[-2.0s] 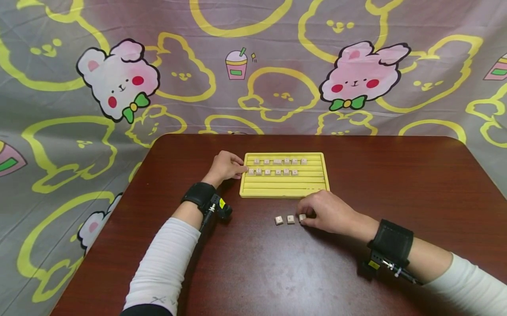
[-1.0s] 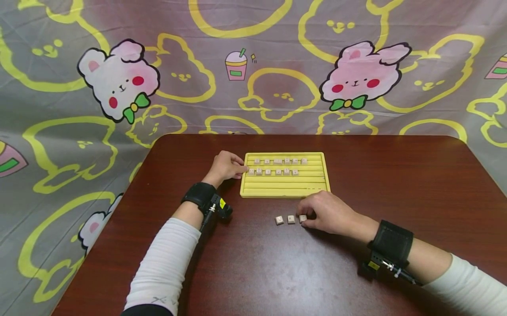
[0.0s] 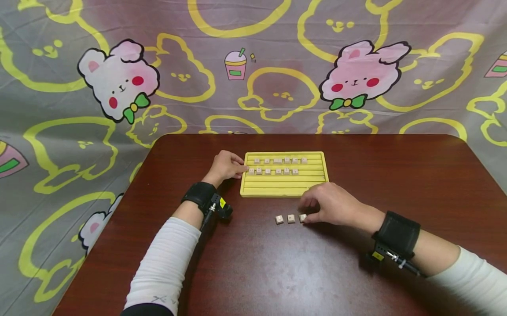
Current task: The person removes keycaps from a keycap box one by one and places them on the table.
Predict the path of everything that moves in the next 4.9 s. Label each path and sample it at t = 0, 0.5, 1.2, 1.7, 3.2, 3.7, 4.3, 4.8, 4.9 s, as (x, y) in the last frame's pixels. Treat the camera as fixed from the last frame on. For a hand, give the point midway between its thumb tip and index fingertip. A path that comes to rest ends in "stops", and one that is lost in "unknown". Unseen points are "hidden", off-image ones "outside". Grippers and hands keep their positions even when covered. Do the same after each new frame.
beige keycap: (295, 171) (295, 171) (295, 171) (295, 171) (294, 172) (294, 171) (296, 172) (300, 179) (301, 182)
right hand: (289, 213) (291, 191) (292, 172) (284, 171) (279, 173) (279, 173) (281, 173) (285, 180) (286, 183)

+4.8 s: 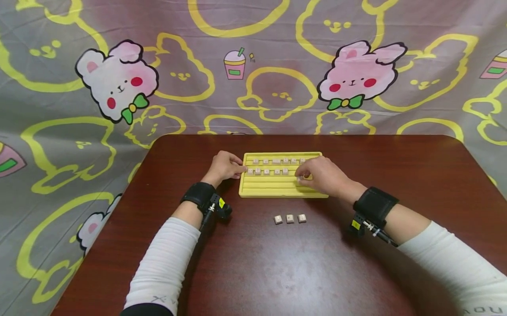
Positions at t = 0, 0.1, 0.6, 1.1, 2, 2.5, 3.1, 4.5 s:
beige keycap: (299, 179) (299, 182) (303, 194) (308, 199) (315, 211) (315, 216) stops
right hand: (284, 180) (284, 182) (288, 195) (294, 200) (298, 212) (297, 216) stops

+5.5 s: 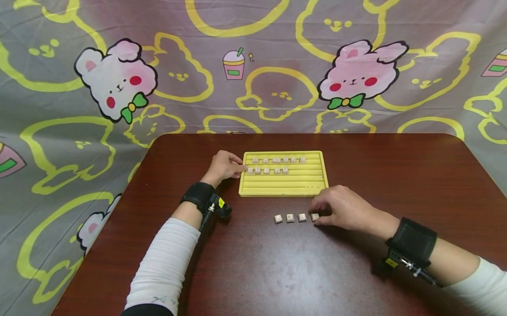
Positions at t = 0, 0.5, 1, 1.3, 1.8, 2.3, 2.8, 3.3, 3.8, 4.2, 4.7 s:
right hand: (299, 216) (296, 198) (282, 180) (277, 173) (273, 170) stops

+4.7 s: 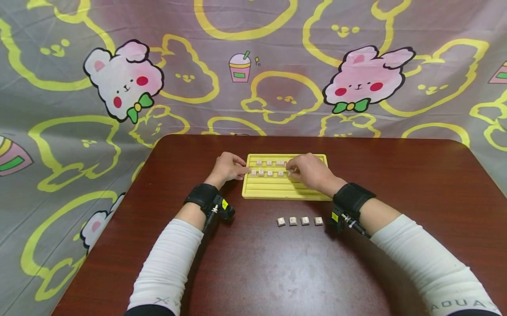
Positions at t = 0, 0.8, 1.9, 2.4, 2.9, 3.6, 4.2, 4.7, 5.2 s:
beige keycap: (290, 173) (299, 177) (313, 194) (322, 198) (331, 205) (332, 212) (333, 216) stops
right hand: (275, 174) (284, 180) (297, 195) (306, 200) (315, 205) (316, 211) (316, 215) (316, 218) (316, 220)

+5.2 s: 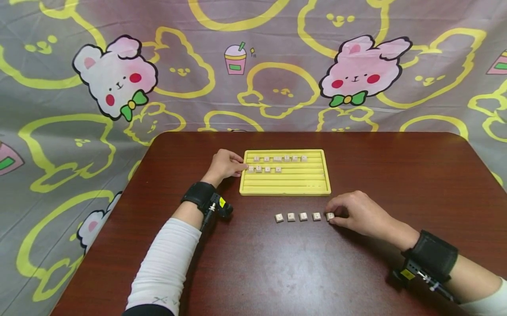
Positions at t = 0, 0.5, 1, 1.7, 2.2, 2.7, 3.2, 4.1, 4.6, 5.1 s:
right hand: (314, 216) (314, 216) (314, 216) (316, 209) (300, 189) (279, 174) (270, 170) (264, 170) stops

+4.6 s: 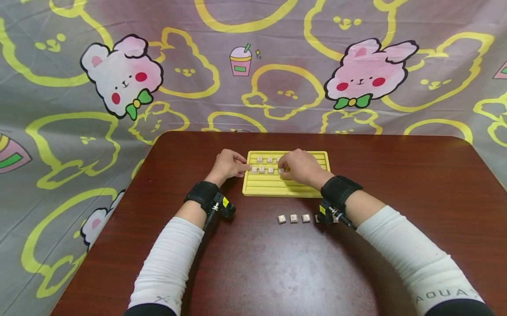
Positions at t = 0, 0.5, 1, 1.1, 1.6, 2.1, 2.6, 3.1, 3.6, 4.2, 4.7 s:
beige keycap: (281, 170) (282, 170) (282, 170) (283, 170) (290, 172) (313, 183) (333, 194) (345, 203) (346, 213) (350, 216) (350, 218)
right hand: (269, 173) (268, 173) (270, 171) (270, 171) (276, 174) (298, 185) (318, 195) (328, 203) (329, 212) (333, 215) (332, 217)

